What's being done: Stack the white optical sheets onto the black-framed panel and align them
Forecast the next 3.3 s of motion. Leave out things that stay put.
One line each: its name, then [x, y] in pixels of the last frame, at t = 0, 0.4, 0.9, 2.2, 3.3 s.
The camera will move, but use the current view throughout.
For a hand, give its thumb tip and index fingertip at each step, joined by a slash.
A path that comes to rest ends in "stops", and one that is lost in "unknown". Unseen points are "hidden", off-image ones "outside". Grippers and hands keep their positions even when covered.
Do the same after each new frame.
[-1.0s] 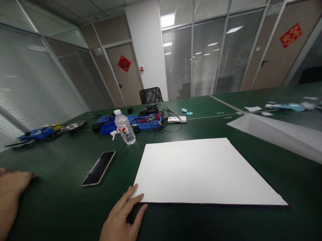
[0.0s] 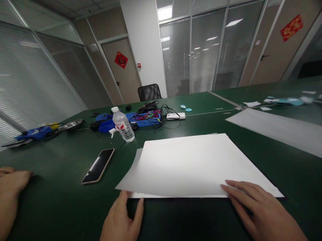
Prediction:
left hand: [138, 199]/[135, 194] [136, 197]/[119, 178] [136, 198]/[136, 186] [143, 202]/[138, 190] [143, 202]/[141, 193]

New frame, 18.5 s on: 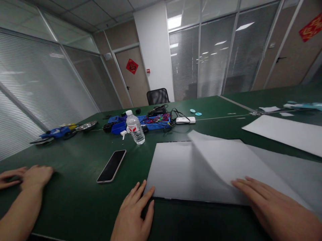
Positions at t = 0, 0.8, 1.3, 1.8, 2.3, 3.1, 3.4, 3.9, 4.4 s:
translucent optical film sheet: hidden hidden hidden hidden [319, 139] [204, 172] [205, 172] [205, 170] [205, 169]
translucent optical film sheet: [239, 167] [216, 173] [208, 170] [207, 170] [207, 170] hidden hidden hidden hidden
left hand: [149, 201]/[154, 188] [150, 200]/[150, 184] [150, 201]/[152, 185] [151, 201]/[152, 186] [152, 201]/[152, 186] [151, 201]/[154, 189] [152, 203]/[155, 190] [151, 201]/[150, 188] [150, 199]/[147, 183]
right hand: [254, 206]/[235, 187] [232, 208]/[208, 197] [219, 209]/[200, 198] unknown

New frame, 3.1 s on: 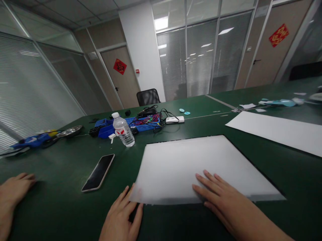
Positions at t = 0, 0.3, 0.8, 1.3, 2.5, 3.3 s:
opaque white reflector sheet: [279, 131] [279, 131] [279, 131] [279, 131] [215, 167] [198, 168]
left hand: [140, 204]/[143, 191] [140, 205]/[144, 192] [140, 204]/[139, 191] [138, 202]/[135, 187] [139, 203]/[140, 189] [138, 204]/[139, 186]
right hand: [209, 199]/[193, 186] [220, 207]/[204, 188] [224, 206]/[209, 190] [250, 186]/[236, 168] [235, 200]/[220, 188] [232, 203]/[221, 185]

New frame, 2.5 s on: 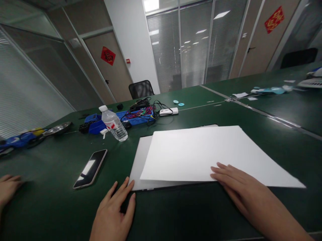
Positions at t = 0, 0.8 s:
opaque white reflector sheet: [206, 155] [187, 158]

